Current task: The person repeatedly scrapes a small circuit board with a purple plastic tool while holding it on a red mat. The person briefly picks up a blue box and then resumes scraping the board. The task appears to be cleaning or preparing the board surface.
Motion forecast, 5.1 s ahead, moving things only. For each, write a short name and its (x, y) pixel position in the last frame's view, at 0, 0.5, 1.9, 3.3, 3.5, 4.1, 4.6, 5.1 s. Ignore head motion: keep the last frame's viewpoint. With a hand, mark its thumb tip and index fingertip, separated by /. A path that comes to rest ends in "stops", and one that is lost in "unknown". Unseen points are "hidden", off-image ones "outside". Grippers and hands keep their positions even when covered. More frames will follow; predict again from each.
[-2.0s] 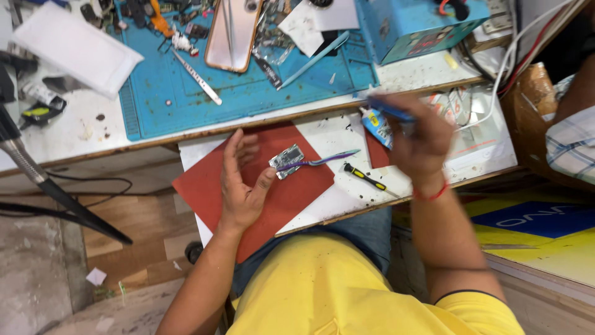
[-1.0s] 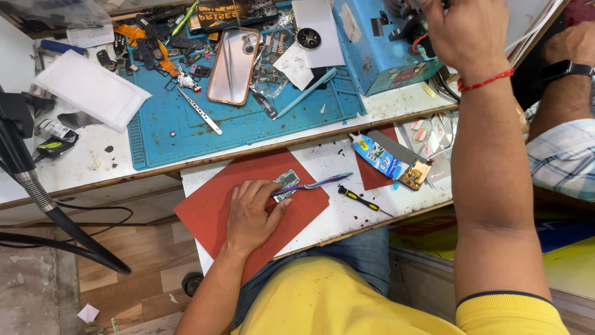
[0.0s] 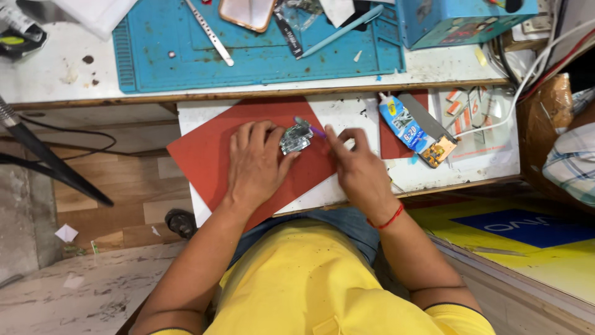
purple toothbrush: (324, 136) (311, 151) (307, 149) (303, 156) (304, 155) (307, 154) stops
left hand: (296, 155)/(282, 131) (294, 158)/(282, 133) (291, 153)/(281, 120) (289, 157)/(281, 126) stops
right hand: (340, 165)/(327, 136) (333, 173)/(310, 144) (324, 168)/(306, 140) (319, 175)/(301, 147) (392, 142)/(401, 117) (325, 179)/(305, 151) (327, 170)/(306, 142) (327, 178)/(306, 146)

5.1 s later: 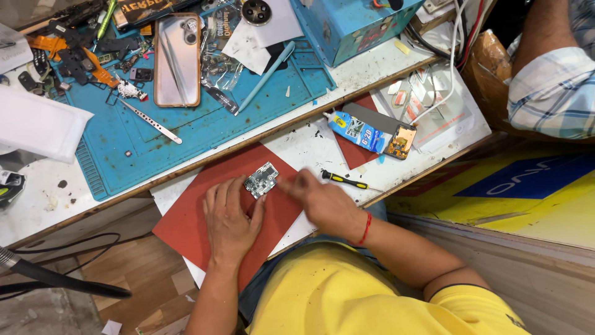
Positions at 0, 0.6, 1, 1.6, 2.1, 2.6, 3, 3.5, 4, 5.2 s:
purple toothbrush: (284, 185) (281, 177) (280, 188) (286, 175) (286, 184) (280, 197) (288, 175) (281, 188) (277, 196) (293, 182)
right hand: (310, 202)/(280, 180) (307, 199)/(279, 174) (307, 206)/(275, 181) (307, 191)/(282, 172) (314, 199)/(283, 182) (311, 208)/(278, 190) (314, 194)/(287, 173) (311, 204)/(280, 184) (310, 205)/(274, 189) (319, 200)/(292, 177)

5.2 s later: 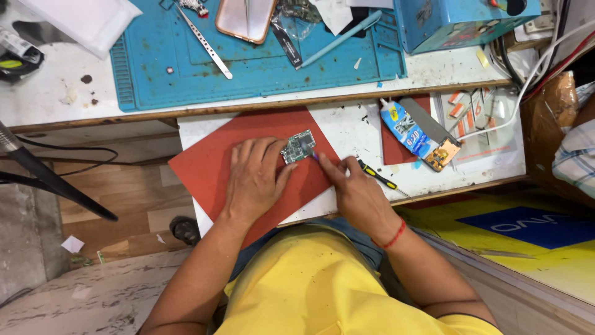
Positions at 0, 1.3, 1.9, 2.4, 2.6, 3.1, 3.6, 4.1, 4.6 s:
purple toothbrush: (319, 158) (294, 166) (297, 166) (296, 166) (304, 161) (303, 164) (303, 166) (305, 164) (317, 155)
right hand: (339, 184)/(320, 153) (322, 192)/(296, 162) (326, 184)/(301, 154) (326, 186)/(303, 155) (324, 180)/(304, 151) (326, 180)/(304, 152) (330, 184)/(307, 153) (335, 181)/(309, 153) (337, 179)/(315, 153)

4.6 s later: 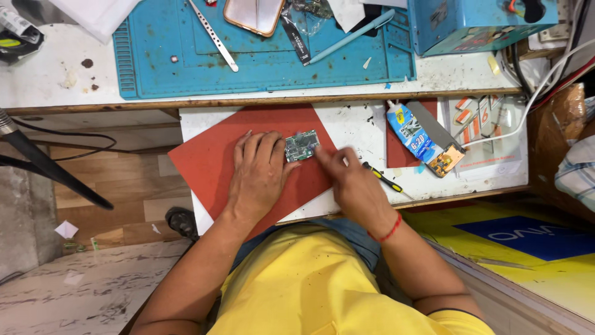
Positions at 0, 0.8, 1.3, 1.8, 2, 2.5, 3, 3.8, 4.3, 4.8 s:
purple toothbrush: (320, 153) (318, 148) (323, 151) (319, 162) (328, 146) (330, 161) (310, 168) (308, 166) (310, 159) (303, 159)
right hand: (339, 179)/(318, 150) (338, 190)/(316, 154) (339, 185)/(318, 155) (340, 188)/(316, 158) (345, 183)/(323, 151) (346, 187)/(327, 160) (340, 188)/(317, 156) (335, 187)/(313, 159) (335, 180)/(314, 148) (328, 179)/(308, 149)

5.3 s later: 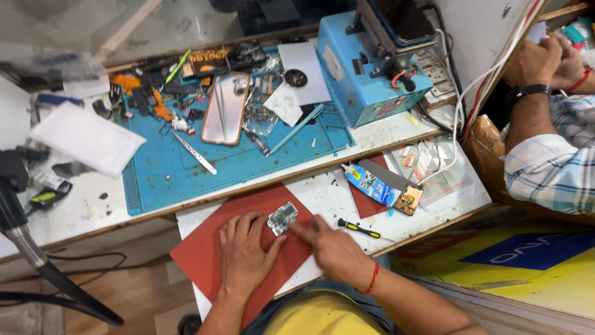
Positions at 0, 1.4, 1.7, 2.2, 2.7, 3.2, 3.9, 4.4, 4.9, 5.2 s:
purple toothbrush: (294, 227) (286, 234) (296, 224) (300, 215) (302, 215) (301, 212) (298, 224) (299, 220) (301, 215) (297, 230)

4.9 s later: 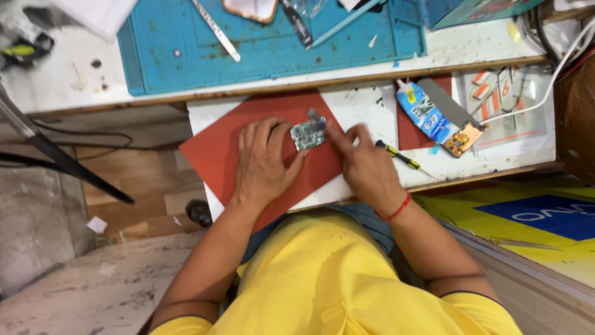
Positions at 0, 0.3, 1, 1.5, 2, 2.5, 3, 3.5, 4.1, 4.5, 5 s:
purple toothbrush: (330, 128) (322, 144) (317, 152) (321, 154) (319, 151) (311, 152) (307, 145) (308, 143) (305, 145) (308, 140) (315, 147)
small circuit board: (309, 133) (310, 134) (310, 132) (311, 134) (311, 134) (309, 134) (307, 128) (305, 125) (300, 123) (304, 125) (306, 132)
right hand: (347, 160)/(325, 130) (344, 168)/(318, 139) (344, 166)/(319, 137) (350, 175)/(326, 142) (350, 170)/(323, 140) (329, 171)/(313, 146) (326, 164)/(309, 139) (324, 162)/(308, 139) (323, 165)/(304, 141) (323, 157)/(307, 135) (343, 165)/(319, 137)

